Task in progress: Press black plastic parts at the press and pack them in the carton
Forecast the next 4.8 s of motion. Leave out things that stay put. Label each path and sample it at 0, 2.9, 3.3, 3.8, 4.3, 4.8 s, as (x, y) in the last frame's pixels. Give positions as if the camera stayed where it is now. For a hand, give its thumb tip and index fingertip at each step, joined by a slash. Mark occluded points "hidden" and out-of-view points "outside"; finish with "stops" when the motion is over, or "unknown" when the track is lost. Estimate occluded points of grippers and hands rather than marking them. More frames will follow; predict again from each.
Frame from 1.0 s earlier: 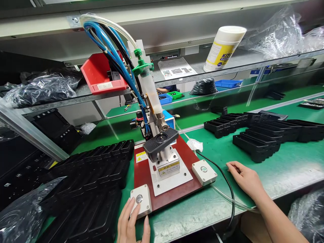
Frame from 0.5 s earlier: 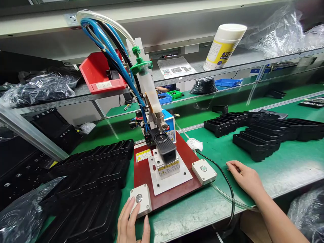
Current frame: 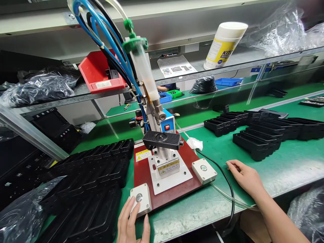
black plastic housing: hidden outside (172, 225) outside (162, 221) (160, 165)
left hand: (143, 211)/(139, 202) outside/(208, 223) outside/(159, 209) outside/(172, 212) (152, 221)/(137, 182) (136, 148)/(143, 150)
right hand: (228, 164)/(227, 166) outside outside/(172, 193) outside/(149, 225) (185, 230)/(170, 225) (168, 181)/(165, 162)

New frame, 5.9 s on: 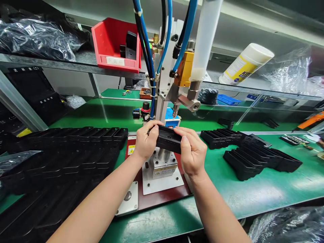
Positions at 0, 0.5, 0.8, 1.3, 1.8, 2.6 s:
black plastic housing: (170, 140) (169, 140) (171, 140) (172, 213) outside outside
left hand: (156, 126)/(164, 126) (155, 127)/(161, 128) (156, 126)/(160, 125) (153, 213)/(152, 183) outside outside
right hand: (184, 136)/(173, 131) (185, 135)/(175, 129) (187, 136)/(182, 127) (201, 183)/(184, 175) (197, 229)/(182, 221) outside

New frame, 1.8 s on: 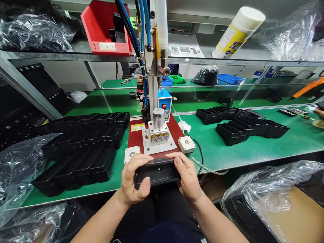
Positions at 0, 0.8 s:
black plastic housing: (158, 173) (165, 191)
left hand: (149, 176)/(148, 160) (145, 191)/(160, 182)
right hand: (176, 157)/(167, 156) (181, 192)/(173, 177)

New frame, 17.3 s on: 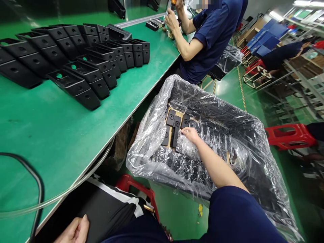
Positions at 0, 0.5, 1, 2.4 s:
clear plastic sheet: (195, 145) (181, 161) (171, 145) (181, 157)
right hand: (180, 130)/(183, 132) (164, 142)/(169, 141) (168, 128)/(167, 131) (176, 138)/(178, 143)

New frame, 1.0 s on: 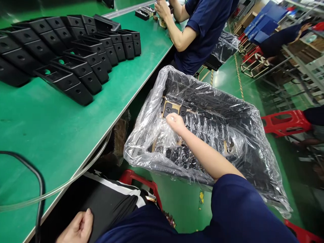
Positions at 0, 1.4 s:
clear plastic sheet: (170, 137) (179, 147)
right hand: (165, 121)/(164, 124) (173, 130)/(176, 134)

